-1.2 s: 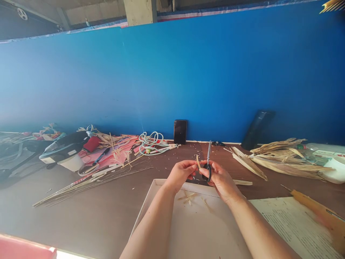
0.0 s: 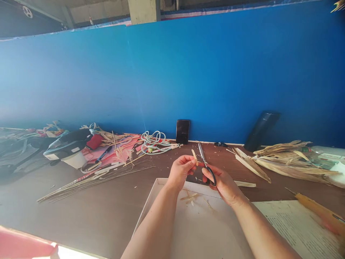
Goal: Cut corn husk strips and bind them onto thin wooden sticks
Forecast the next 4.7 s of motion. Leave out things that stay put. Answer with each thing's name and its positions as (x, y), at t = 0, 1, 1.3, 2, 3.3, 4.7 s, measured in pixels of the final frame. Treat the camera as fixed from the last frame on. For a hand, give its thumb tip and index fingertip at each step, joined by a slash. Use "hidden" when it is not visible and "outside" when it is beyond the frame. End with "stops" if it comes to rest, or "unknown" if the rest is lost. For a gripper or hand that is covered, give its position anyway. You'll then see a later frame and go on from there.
black-handled scissors: (206, 165) (202, 175) stops
right hand: (204, 170)/(198, 165) (200, 177)/(192, 169) (199, 176)/(192, 169) stops

